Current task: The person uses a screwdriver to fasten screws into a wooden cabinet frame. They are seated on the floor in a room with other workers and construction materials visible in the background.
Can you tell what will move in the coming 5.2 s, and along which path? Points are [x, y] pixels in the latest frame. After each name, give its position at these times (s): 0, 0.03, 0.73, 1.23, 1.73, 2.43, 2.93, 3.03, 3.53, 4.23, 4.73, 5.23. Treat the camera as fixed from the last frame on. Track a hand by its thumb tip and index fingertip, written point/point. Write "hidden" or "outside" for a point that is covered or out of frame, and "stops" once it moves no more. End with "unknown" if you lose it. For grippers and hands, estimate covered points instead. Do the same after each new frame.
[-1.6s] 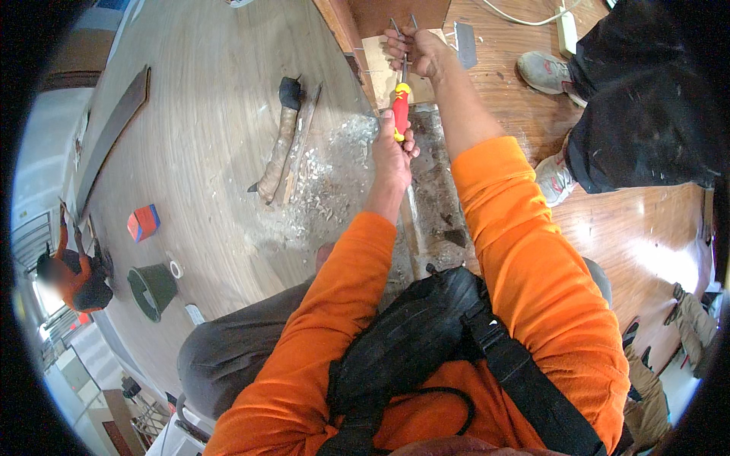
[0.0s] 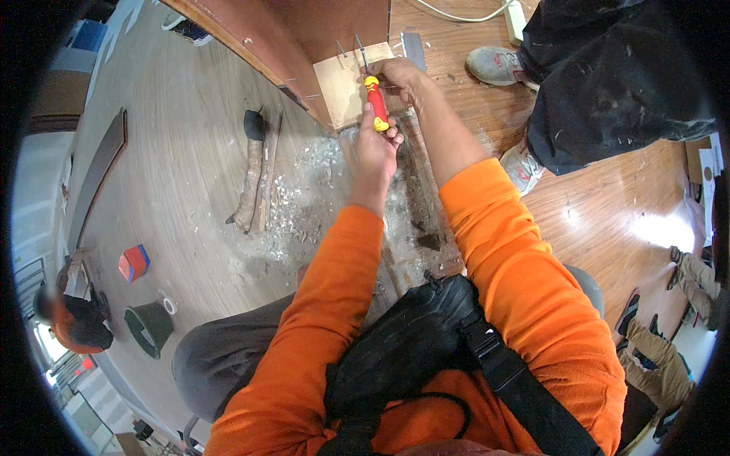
red and yellow screwdriver: [374, 93] [375, 93] [363, 99] [379, 92] [372, 94] [373, 98] [361, 128] [361, 126] [357, 124] [366, 129] [373, 128] [372, 126]
long metal screw: [358, 42] [359, 42] [353, 45] [358, 41] [353, 43] [357, 44] hidden hidden hidden hidden [362, 77] [362, 77]
left hand: [364, 104]/[380, 109] [363, 104]/[380, 109] [365, 106]/[379, 106] [369, 105]/[393, 106] [367, 110]/[389, 111] [376, 112]/[388, 119] [367, 139]/[374, 144] [367, 138]/[373, 144] [362, 135]/[368, 140] [371, 142]/[376, 148] stops
right hand: [366, 68]/[362, 72] [366, 68]/[363, 73] [356, 85]/[364, 91] [364, 88]/[378, 90] [363, 89]/[372, 95] [372, 67]/[376, 78] [357, 56]/[352, 66] [350, 54]/[343, 64] [342, 50]/[338, 59] [343, 55]/[350, 50] [345, 54]/[344, 60] [340, 50]/[347, 56]

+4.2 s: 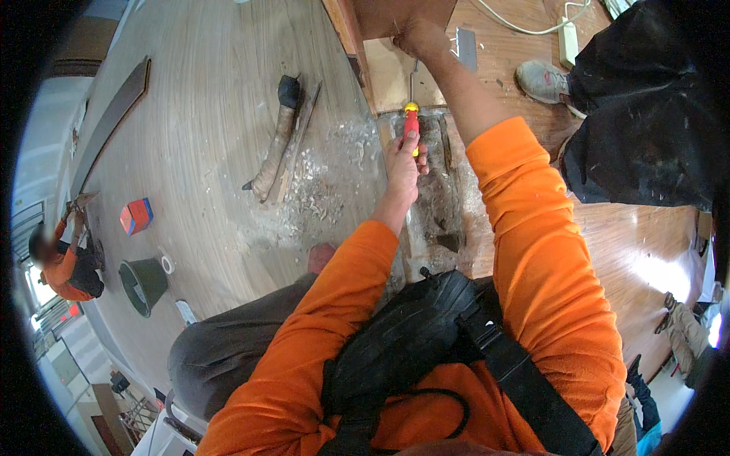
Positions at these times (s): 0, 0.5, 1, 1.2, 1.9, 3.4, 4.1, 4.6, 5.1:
right hand: [400, 37]/[406, 34] [401, 37]/[399, 42] [398, 32]/[402, 39] [394, 33]/[407, 36] [389, 44]/[394, 47] [395, 38]/[408, 39] [398, 34]/[407, 38] stops

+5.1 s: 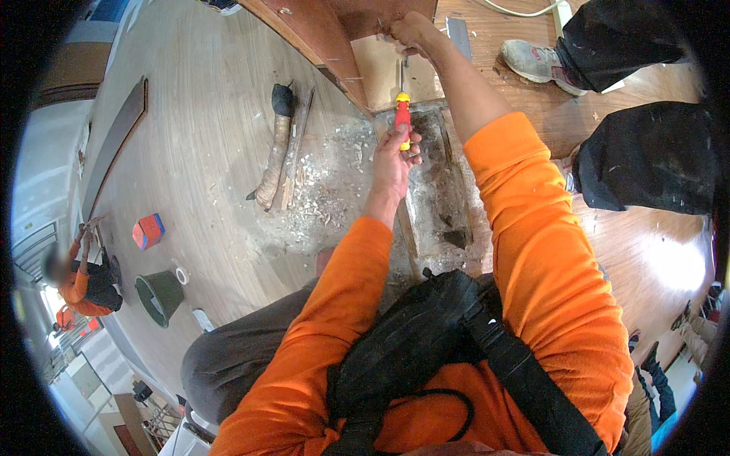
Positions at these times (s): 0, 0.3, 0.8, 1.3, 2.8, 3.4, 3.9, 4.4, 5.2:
left hand: [411, 125]/[414, 129] [401, 123]/[403, 128] [404, 124]/[405, 130] [404, 125]/[405, 131] [404, 128]/[406, 132] [403, 129]/[406, 134] [402, 128]/[406, 131] [402, 132]/[405, 134] [398, 141]/[401, 144]
right hand: [396, 24]/[396, 28] [388, 28]/[398, 32] [391, 24]/[387, 32] [382, 19]/[389, 35] [390, 28]/[384, 40] [389, 26]/[394, 23] [398, 29]/[398, 37] [390, 31]/[394, 36] [384, 25]/[395, 30]

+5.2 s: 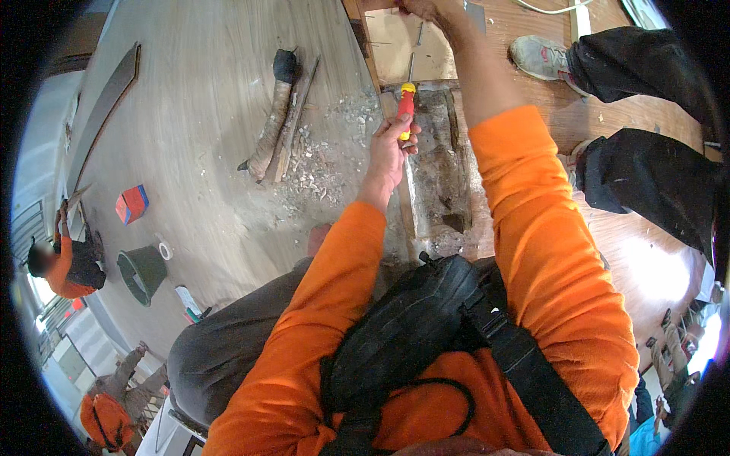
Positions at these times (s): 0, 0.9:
right hand: [389, 5]/[399, 11] [448, 27]/[449, 35]

